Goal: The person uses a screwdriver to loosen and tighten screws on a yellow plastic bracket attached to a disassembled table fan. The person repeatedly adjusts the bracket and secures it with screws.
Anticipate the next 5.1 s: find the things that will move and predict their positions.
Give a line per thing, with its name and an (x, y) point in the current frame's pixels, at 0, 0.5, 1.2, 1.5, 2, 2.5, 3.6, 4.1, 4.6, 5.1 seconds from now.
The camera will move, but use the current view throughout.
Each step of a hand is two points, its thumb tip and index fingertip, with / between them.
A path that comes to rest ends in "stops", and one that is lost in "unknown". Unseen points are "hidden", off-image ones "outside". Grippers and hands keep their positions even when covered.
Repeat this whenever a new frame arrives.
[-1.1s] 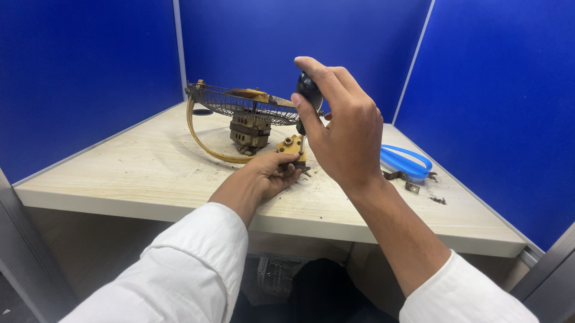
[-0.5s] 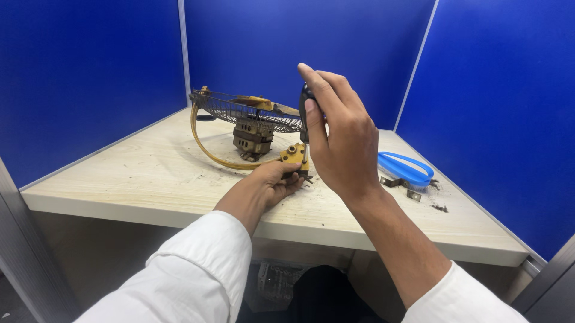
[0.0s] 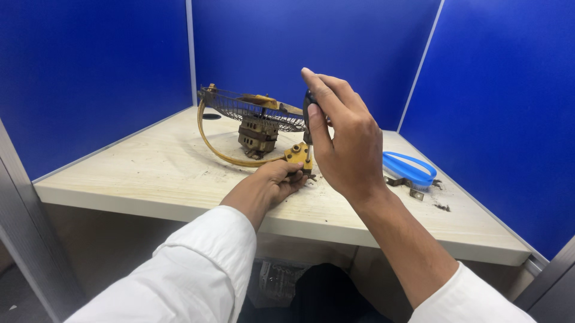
black-handled screwdriver: (309, 121) (316, 118) (319, 123) (321, 123) (317, 123) (315, 122) (318, 122) (321, 122) (322, 123) (324, 127)
right hand: (314, 106)/(305, 73) (299, 108)/(319, 78) (318, 123)/(323, 107) (313, 122)/(321, 108) (316, 130)/(321, 112) (315, 122)/(317, 111) (318, 125)/(320, 104) (319, 124)/(323, 107) (316, 133)/(321, 114) (320, 133)/(324, 112)

